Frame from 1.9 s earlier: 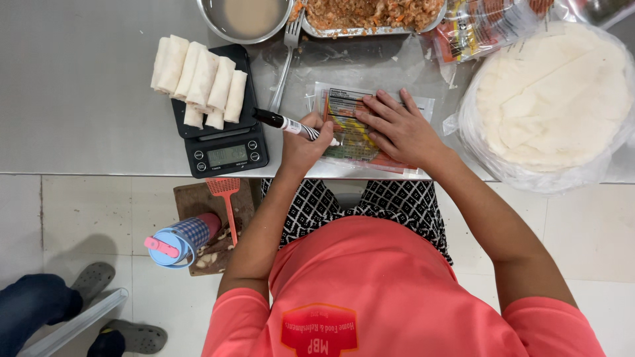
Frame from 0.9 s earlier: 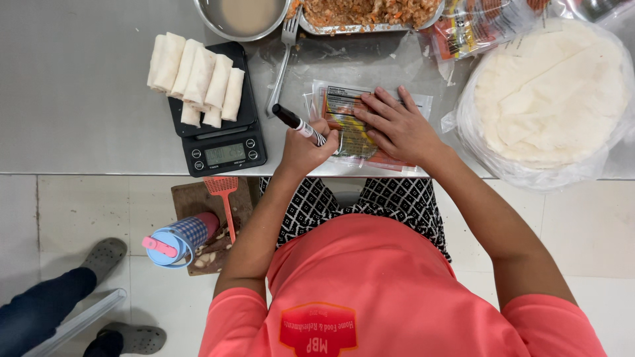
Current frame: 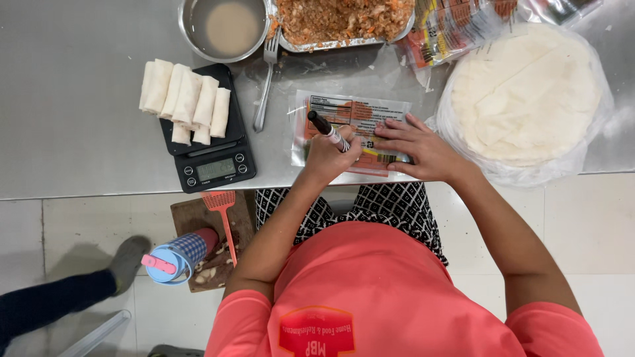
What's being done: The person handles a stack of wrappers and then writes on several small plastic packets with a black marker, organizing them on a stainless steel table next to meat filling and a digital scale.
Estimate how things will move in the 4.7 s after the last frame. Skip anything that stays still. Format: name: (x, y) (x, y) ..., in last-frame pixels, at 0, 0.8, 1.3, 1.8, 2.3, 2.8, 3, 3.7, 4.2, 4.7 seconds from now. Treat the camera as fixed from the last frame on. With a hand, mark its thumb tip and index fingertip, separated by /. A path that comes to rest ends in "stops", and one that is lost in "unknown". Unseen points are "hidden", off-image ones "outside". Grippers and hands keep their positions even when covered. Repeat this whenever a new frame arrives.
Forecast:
black and white marker: (330, 133) (332, 134) (304, 129) (311, 155) (274, 146) (337, 199) (344, 183) (282, 133) (282, 125) (286, 129)
printed plastic packet: (354, 134) (354, 134) (354, 134) (358, 132) (359, 127) (362, 124) (367, 121) (462, 16) stops
printed plastic packet: hidden hidden hidden hidden hidden (331, 137) (331, 137) (360, 132) (356, 136) (357, 137)
left hand: (362, 140)/(351, 149) (362, 141)/(350, 148) (350, 136)/(344, 148) (355, 153)/(348, 166) (331, 143)/(326, 155) (384, 194)/(372, 199) (386, 189)/(374, 191) (340, 131)/(336, 141) (321, 120)/(315, 131) (316, 127)/(312, 139)
right hand: (385, 168)/(375, 145) (387, 175)/(375, 147) (384, 160)/(374, 149) (379, 170)/(376, 147) (375, 160)/(379, 155) (384, 135)/(385, 141) (416, 96)/(419, 107) (398, 92)/(399, 82) (373, 152)/(357, 132) (371, 154)/(356, 135)

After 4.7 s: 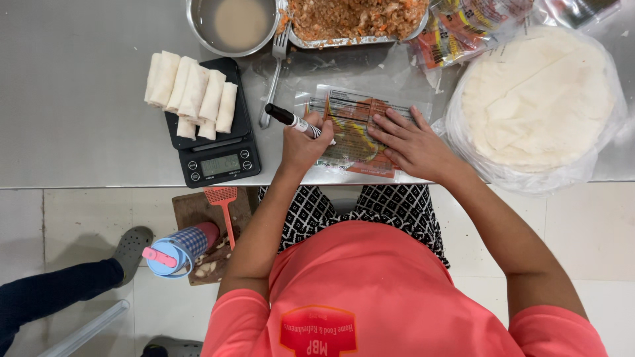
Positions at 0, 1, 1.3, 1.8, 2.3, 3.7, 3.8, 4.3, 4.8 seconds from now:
black and white marker: (298, 123) (290, 131) (302, 135) (342, 130) (350, 132) (248, 146) (252, 141) (266, 134) (276, 136)
printed plastic packet: (369, 134) (369, 134) (369, 134) (369, 134) (369, 134) (516, 9) (486, 16) (481, 28) (481, 28)
left hand: (328, 122)/(323, 134) (330, 130)/(322, 142) (335, 137)/(326, 148) (376, 138)/(362, 149) (381, 137)/(367, 144) (293, 129)/(290, 141) (295, 128)/(291, 142) (309, 127)/(306, 140) (306, 130)/(302, 143)
right hand: (383, 151)/(368, 131) (384, 151)/(369, 131) (383, 150)/(369, 130) (384, 150)/(371, 130) (384, 150)/(371, 131) outside (497, 8)/outside (364, 149)/(364, 116) (366, 148)/(365, 117)

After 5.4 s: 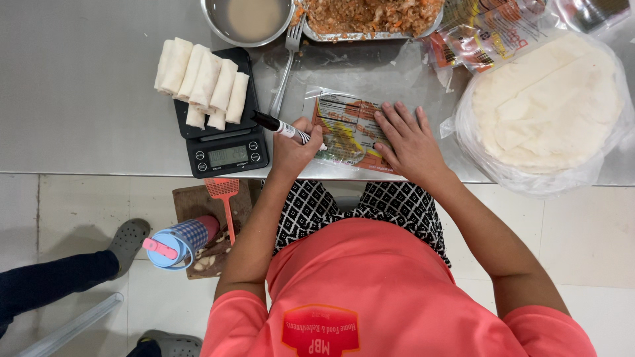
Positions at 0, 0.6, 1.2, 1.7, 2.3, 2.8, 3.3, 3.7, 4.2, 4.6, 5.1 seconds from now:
black and white marker: (286, 129) (284, 129) (338, 128) (345, 129) (343, 128) (296, 115) (263, 141) (270, 125) (256, 117) (250, 128) (220, 126)
printed plastic packet: (357, 131) (357, 131) (357, 131) (357, 131) (357, 131) (363, 133) outside outside stops
bunch of printed plastic packets: hidden hidden hidden hidden hidden hidden hidden outside outside (504, 46) (383, 120)
left hand: (319, 128)/(315, 139) (320, 133)/(316, 143) (373, 136)/(361, 147) (369, 137)/(356, 145) (370, 139)/(359, 144) (347, 123)/(341, 135) (325, 143)/(319, 158) (325, 129)/(319, 144) (312, 120)/(311, 134) (305, 128)/(299, 143) (280, 118)/(279, 134)
right hand: (375, 145)/(375, 113) (376, 143)/(375, 112) (376, 143)/(376, 112) (376, 142)/(375, 112) (376, 142)/(375, 112) (372, 136)/(372, 128) outside (571, 16)/outside outside unknown

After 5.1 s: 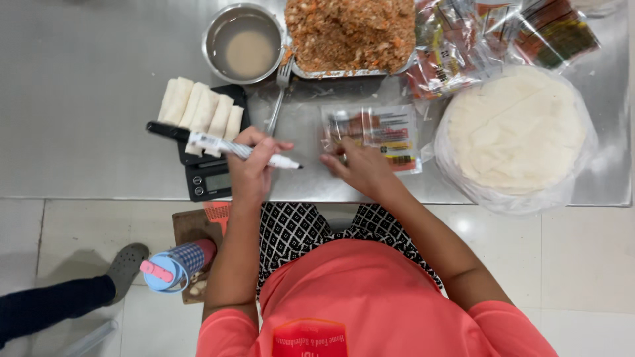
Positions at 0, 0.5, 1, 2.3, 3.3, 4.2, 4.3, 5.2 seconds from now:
black and white marker: (220, 145) (327, 137) (348, 138) (304, 130) (297, 141) (305, 151) (300, 148) (345, 141)
left hand: (274, 138)/(274, 152) (364, 141)/(357, 151) (374, 144)/(365, 153) (344, 133)/(339, 142) (330, 141)/(326, 150) (335, 152)/(330, 160) (333, 150)/(328, 159) (383, 146)/(375, 154)
right hand: (328, 157)/(341, 155) (365, 147)/(358, 138) (374, 144)/(363, 126) (374, 145)/(364, 129) (374, 145)/(364, 128) (378, 145)/(369, 126) (390, 152)/(380, 131) (398, 123)/(395, 124)

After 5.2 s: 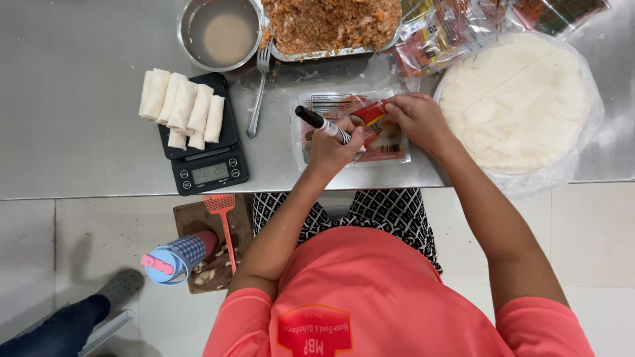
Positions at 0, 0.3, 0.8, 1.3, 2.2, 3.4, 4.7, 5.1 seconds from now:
black and white marker: (327, 127) (312, 135) (328, 130) (327, 126) (274, 129) (280, 138) (337, 127) (339, 127)
left hand: (367, 130)/(360, 139) (355, 134)/(352, 144) (355, 133)/(348, 144) (355, 130)/(350, 138) (307, 127)/(304, 138) (313, 138)/(312, 147) (364, 132)/(354, 140) (368, 131)/(358, 138)
right hand: (385, 104)/(383, 106) (391, 101)/(389, 105) (393, 100)/(392, 103) (394, 100)/(393, 103) (395, 100)/(393, 102) (395, 120)/(394, 120) (402, 109)/(400, 100) (403, 109)/(399, 100)

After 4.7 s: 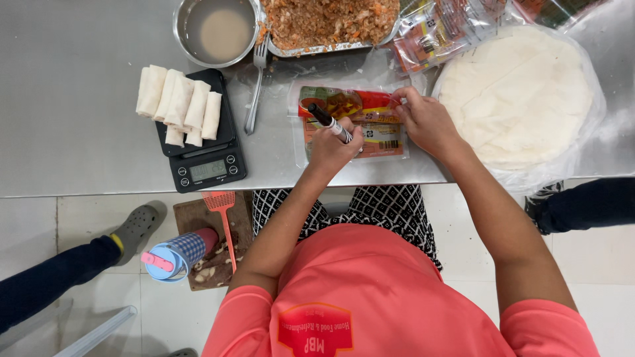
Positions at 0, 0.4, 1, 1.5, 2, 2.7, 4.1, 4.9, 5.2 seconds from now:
black and white marker: (333, 126) (335, 125) (277, 123) (277, 126) (282, 129) (271, 134) (245, 147) (230, 147) (206, 148)
bunch of printed plastic packets: (352, 123) (352, 123) (351, 122) (350, 122) (349, 122) (351, 125) outside stops
bunch of printed plastic packets: hidden hidden hidden hidden hidden hidden outside outside (426, 54)
left hand: (360, 131)/(351, 139) (364, 129)/(354, 137) (314, 123)/(311, 133) (310, 125)/(307, 137) (314, 128)/(311, 137) (310, 136)/(308, 146) (293, 143)/(291, 156) (282, 142)/(278, 156) (261, 139)/(259, 152)
right hand: (398, 107)/(396, 98) (399, 107)/(396, 98) (400, 107)/(396, 99) (400, 107)/(397, 98) (399, 109)/(397, 99) (392, 149)/(387, 130) (525, 26)/(542, 8) outside (424, 97)/(438, 107)

